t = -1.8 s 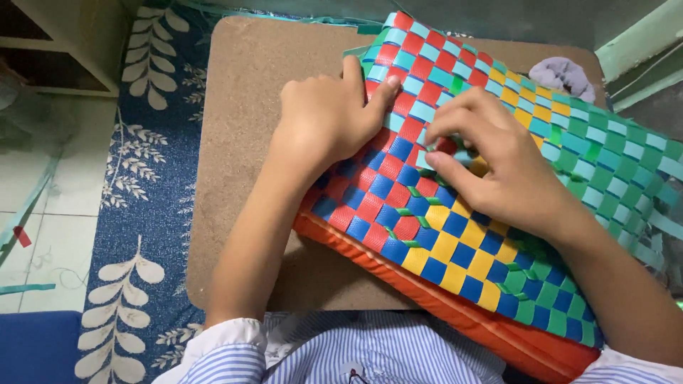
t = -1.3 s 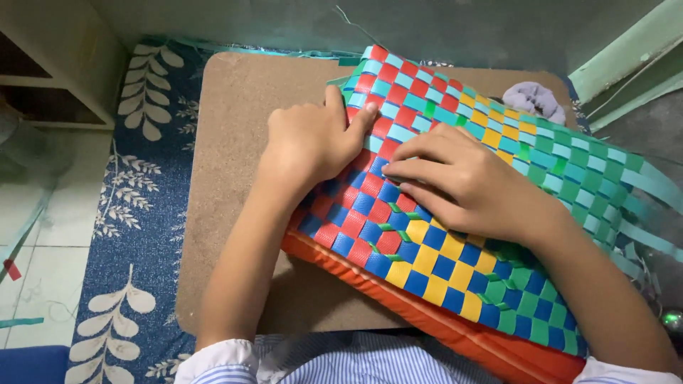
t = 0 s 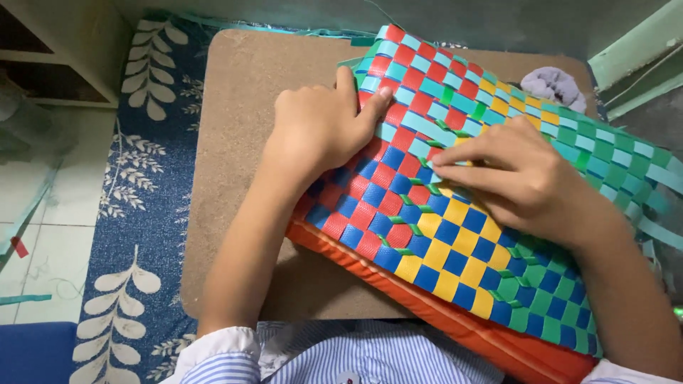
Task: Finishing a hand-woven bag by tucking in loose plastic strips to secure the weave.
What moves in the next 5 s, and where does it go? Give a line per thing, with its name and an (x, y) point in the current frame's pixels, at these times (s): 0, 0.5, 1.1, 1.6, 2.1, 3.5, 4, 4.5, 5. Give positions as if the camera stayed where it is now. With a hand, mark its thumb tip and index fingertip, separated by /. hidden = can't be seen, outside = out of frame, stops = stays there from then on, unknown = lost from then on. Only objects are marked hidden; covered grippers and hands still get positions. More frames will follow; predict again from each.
right hand: (472, 187)/(442, 174) (455, 193)/(433, 185) (450, 194)/(432, 185) (437, 185)/(427, 177) (426, 176)/(433, 173) (443, 190)/(439, 190) (431, 185)/(434, 183) (444, 194)/(432, 184) (441, 189)/(429, 180)

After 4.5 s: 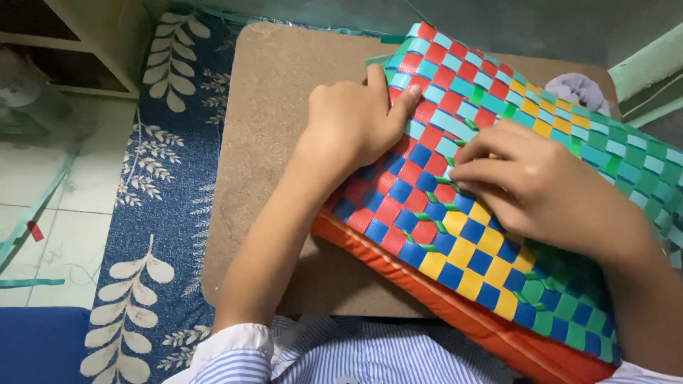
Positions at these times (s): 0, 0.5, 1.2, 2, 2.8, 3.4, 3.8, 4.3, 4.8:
multicolored woven plastic bag with orange insert: (505, 203) (504, 198) (506, 203) (509, 205) (493, 189) (501, 182) (514, 184) (540, 195) (524, 200)
left hand: (414, 85)/(370, 92) (416, 84)/(372, 90) (421, 83)/(374, 88) (429, 97)/(404, 54) (556, 364)/(636, 339) (527, 363)/(616, 344) (527, 352)/(613, 340) (411, 80)/(388, 24) (386, 123)/(346, 146)
right hand: (471, 190)/(459, 180) (468, 185)/(456, 176) (472, 168)/(462, 158) outside (667, 269)/(650, 288) (677, 288)/(669, 321) outside/(670, 320) (620, 223)/(620, 196) (507, 195)/(494, 172)

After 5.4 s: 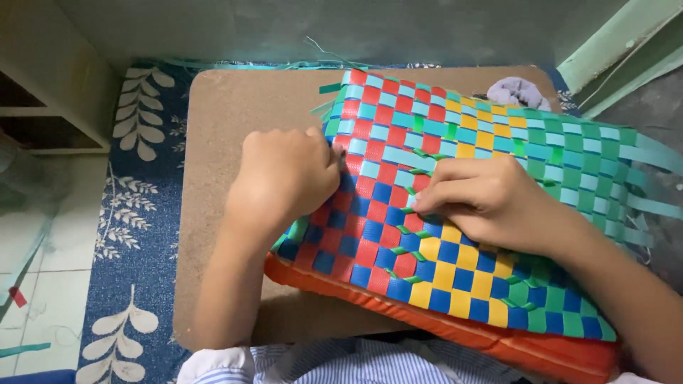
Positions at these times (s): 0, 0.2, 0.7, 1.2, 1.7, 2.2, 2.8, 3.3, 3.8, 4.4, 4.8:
left hand: (333, 146)/(305, 169) (344, 123)/(308, 138) (354, 129)/(309, 147) (358, 131)/(319, 104) (337, 79)/(341, 104) (347, 90)/(330, 106) (361, 90)/(345, 101) (357, 89)/(343, 104) (357, 90)/(342, 98) (355, 93)/(340, 101) (353, 94)/(337, 105)
right hand: (436, 212)/(422, 209) (437, 216)/(423, 212) (442, 221)/(431, 211) (451, 215)/(430, 213) (438, 229)/(419, 216) (503, 205)/(482, 188) (515, 254)/(495, 236) (512, 251)/(490, 232) (524, 245)/(504, 225) (508, 239)/(489, 218) (489, 235)/(468, 217)

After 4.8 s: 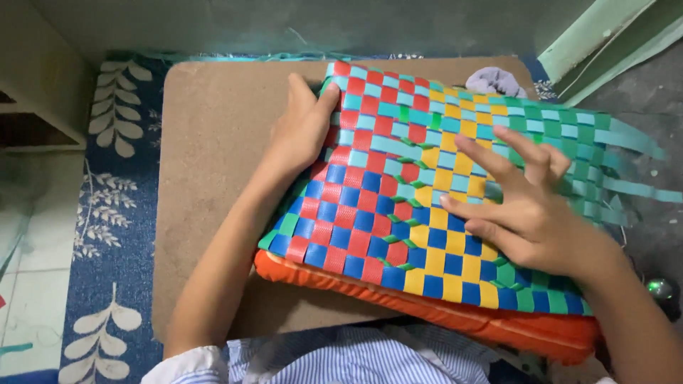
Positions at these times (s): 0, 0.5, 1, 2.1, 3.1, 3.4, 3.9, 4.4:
multicolored woven plastic bag with orange insert: (438, 203) (437, 202) (433, 210) (433, 205) (518, 260) (518, 260) (518, 260) (487, 233)
left hand: (329, 85)/(314, 97) (329, 84)/(312, 89) (327, 92)/(312, 95) (321, 107)/(292, 65) (573, 369)/(591, 340) (544, 354)/(574, 338) (539, 344)/(547, 340) (482, 352)/(577, 329)
right hand: (466, 221)/(447, 205) (457, 220)/(436, 201) (432, 211)/(412, 202) (599, 243)/(606, 240) (650, 368)/(542, 325) (641, 376)/(511, 338) outside/(492, 325) (630, 322)/(607, 287)

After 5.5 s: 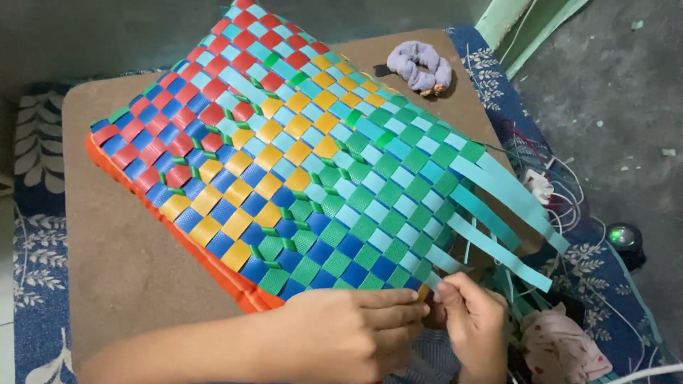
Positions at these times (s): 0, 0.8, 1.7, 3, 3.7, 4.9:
multicolored woven plastic bag with orange insert: (299, 171) (288, 174) (285, 182) (272, 186) (279, 192) (289, 185)
left hand: (397, 359)/(399, 344) (399, 348)/(420, 328) (404, 367)/(419, 335) (402, 357)/(415, 331) (352, 244)/(295, 144) (334, 233)/(288, 180)
right hand: (441, 284)/(437, 298) (443, 279)/(471, 260) (427, 262)/(436, 255) (407, 259)/(360, 161) (359, 258)/(352, 156) (345, 266)/(334, 208)

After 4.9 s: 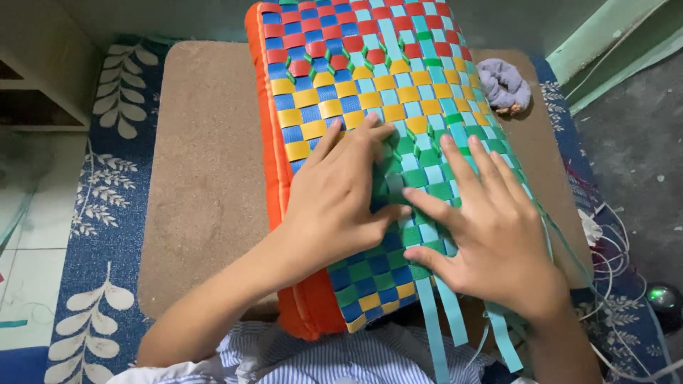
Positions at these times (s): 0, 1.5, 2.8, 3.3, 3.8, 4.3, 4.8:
multicolored woven plastic bag with orange insert: (384, 155) (356, 137) (316, 151) (324, 157) (331, 173) (328, 176) (327, 180)
left hand: (402, 213)/(383, 151) (268, 58)/(244, 52) (228, 149)/(204, 140) (245, 139)/(230, 126) (253, 163)/(227, 84) (253, 166)/(237, 88) (254, 186)/(268, 95)
right hand: (401, 247)/(409, 191) (446, 199)/(453, 115) (278, 159)/(255, 144) (287, 156)/(267, 141) (308, 170)/(279, 159) (307, 170)/(288, 161) (297, 166)/(284, 163)

